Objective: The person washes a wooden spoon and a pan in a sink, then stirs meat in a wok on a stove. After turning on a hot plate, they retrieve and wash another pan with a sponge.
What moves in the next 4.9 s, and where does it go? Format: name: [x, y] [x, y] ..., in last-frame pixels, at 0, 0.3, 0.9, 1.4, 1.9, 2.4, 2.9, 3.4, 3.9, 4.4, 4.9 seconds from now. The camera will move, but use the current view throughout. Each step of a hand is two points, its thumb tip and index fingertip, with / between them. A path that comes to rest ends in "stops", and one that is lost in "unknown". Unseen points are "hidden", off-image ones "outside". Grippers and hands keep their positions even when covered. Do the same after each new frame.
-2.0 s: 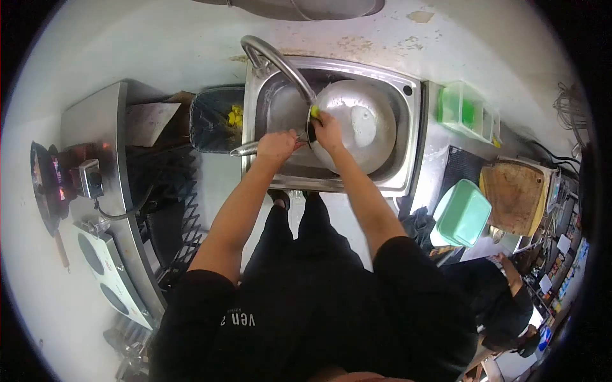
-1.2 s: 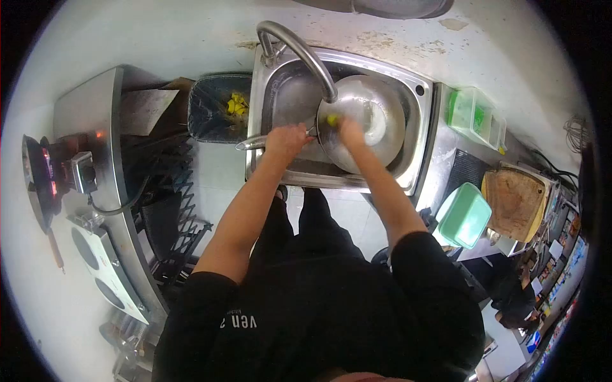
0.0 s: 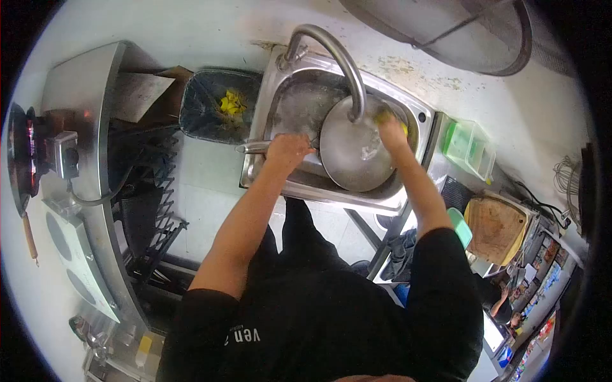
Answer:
yellow and green sponge: [390, 122] [387, 117] [395, 120] [398, 147] [401, 123] [404, 136] [398, 125] [341, 110] [372, 106] [366, 105] [350, 102]
right hand: [382, 125]/[383, 120] [380, 129]/[382, 130] [382, 129]/[383, 130] [388, 142]/[389, 142] [382, 122]/[382, 124] [385, 136]/[388, 139] [386, 129]/[387, 128] [347, 103]/[346, 102] [381, 105]/[378, 105] [371, 104]/[371, 104] [362, 104]/[358, 109]

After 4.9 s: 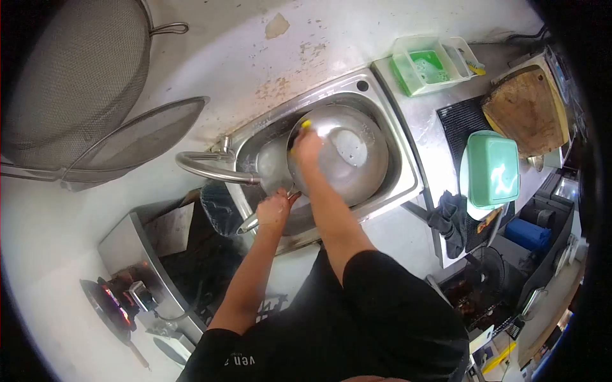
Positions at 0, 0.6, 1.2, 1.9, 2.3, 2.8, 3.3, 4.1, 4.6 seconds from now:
stainless steel pan: [338, 156] [335, 156] [334, 156] [332, 156] [333, 156] [333, 156] [328, 160] stops
yellow and green sponge: [301, 132] [304, 183] [310, 146] [327, 162] [303, 156] [308, 188] [357, 200] [329, 107] [363, 124]
right hand: [311, 125]/[313, 130] [308, 180]/[306, 178] [312, 147]/[312, 148] [332, 166]/[332, 167] [307, 154]/[307, 152] [304, 186]/[304, 182] [342, 184]/[346, 181] [326, 123]/[330, 121] [354, 132]/[356, 132]

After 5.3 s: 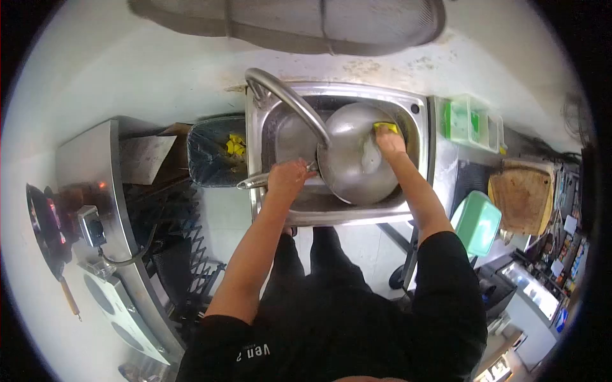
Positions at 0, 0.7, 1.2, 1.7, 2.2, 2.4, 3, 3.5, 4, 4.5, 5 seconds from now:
stainless steel pan: [363, 154] [367, 157] [372, 162] [368, 167] [380, 170] [385, 168] [384, 173] [372, 164] [374, 166] [362, 154] [354, 157]
yellow and green sponge: [385, 128] [328, 148] [402, 177] [393, 137] [473, 127] [486, 127] [409, 150] [405, 121] [402, 135] [386, 162] [396, 137]
left hand: [316, 174]/[298, 170] [316, 174]/[303, 161] [315, 172]/[330, 170] [377, 195]/[365, 190] [375, 151]/[368, 148] [389, 143]/[369, 143] [375, 147]/[368, 147] [365, 142]/[358, 146] [364, 142]/[356, 145] [314, 161]/[314, 164] [343, 170]/[324, 155]
right hand: [378, 136]/[379, 132] [326, 155]/[327, 141] [411, 175]/[408, 158] [394, 129]/[390, 144] [473, 117]/[475, 112] [489, 127]/[488, 120] [402, 160]/[410, 141] [402, 126]/[398, 116] [404, 140]/[401, 130] [385, 172]/[396, 152] [404, 130]/[397, 126]

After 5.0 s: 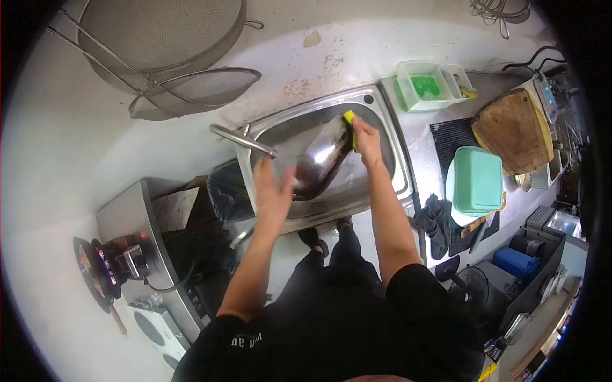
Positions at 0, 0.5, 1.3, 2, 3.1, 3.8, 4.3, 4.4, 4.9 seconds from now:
stainless steel pan: [321, 159] [291, 168] [301, 160] [321, 160] [306, 155] [328, 165] [300, 164] [304, 162] [302, 159]
yellow and green sponge: [351, 129] [328, 136] [301, 145] [309, 145] [343, 144] [359, 145] [329, 140] [309, 166] [330, 161]
left hand: [292, 168]/[283, 163] [317, 190]/[314, 191] [271, 150]/[279, 158] [301, 154]/[302, 165] [300, 204]/[282, 193] [304, 184]/[302, 207] [283, 183]/[296, 207] [280, 179]/[291, 203] [274, 177]/[283, 202]
right hand: [353, 121]/[350, 119] [325, 142]/[326, 136] [289, 152]/[285, 140] [305, 155]/[300, 147] [342, 127]/[336, 133] [366, 142]/[358, 147] [331, 146]/[331, 135] [311, 179]/[306, 166] [329, 163]/[335, 149]

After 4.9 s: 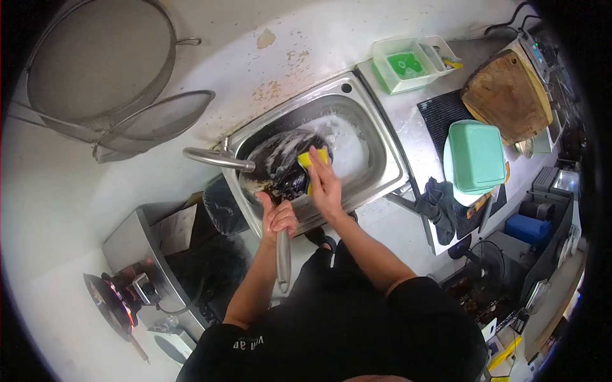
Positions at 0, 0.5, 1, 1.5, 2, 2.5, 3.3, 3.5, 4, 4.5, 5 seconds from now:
stainless steel pan: [285, 164] [288, 171] [314, 166] [304, 163] stops
yellow and green sponge: [314, 162] [339, 187] [316, 150] [318, 160] stops
dark gray cloth: [439, 208] [439, 208] [439, 208] [439, 208] [439, 208] [439, 208] [439, 208] [439, 208] [437, 218] [405, 213] [433, 193]
left hand: [258, 189]/[270, 214] [270, 185]/[276, 213] [294, 210]/[286, 201] [223, 138]/[212, 131] [259, 150]/[264, 142] [280, 156]/[281, 158] [282, 162]/[283, 161] [250, 147]/[247, 145] [230, 135]/[232, 132] [402, 191]/[414, 184] [413, 265]/[418, 245]
right hand: [311, 166]/[315, 149] [349, 167]/[339, 171] [317, 155]/[312, 148] [271, 146]/[272, 159] [255, 157]/[255, 156] [274, 158]/[274, 156] [271, 144]/[265, 156] [266, 168]/[269, 154] [412, 209]/[426, 193] [416, 233]/[428, 211] [433, 190]/[443, 176]

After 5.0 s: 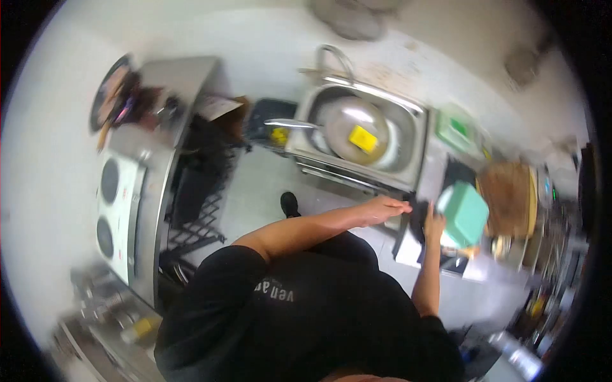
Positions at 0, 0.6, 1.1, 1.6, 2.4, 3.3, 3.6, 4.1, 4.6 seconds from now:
wooden spatula: hidden [81, 113] [97, 99] [92, 101] [87, 97] [104, 71] [94, 76] [92, 94] [90, 99]
left hand: [404, 209]/[409, 205] [130, 173]/[138, 166] [95, 130]/[100, 126] [97, 125]/[100, 124] [95, 126]/[100, 125] stops
right hand: [426, 206]/[435, 210] [140, 130]/[134, 120] [108, 82]/[111, 79] [100, 88]/[103, 87] [95, 76]/[99, 72] [108, 59]/[112, 54] [100, 59]/[103, 54] [100, 77]/[104, 73] [99, 82]/[101, 80]

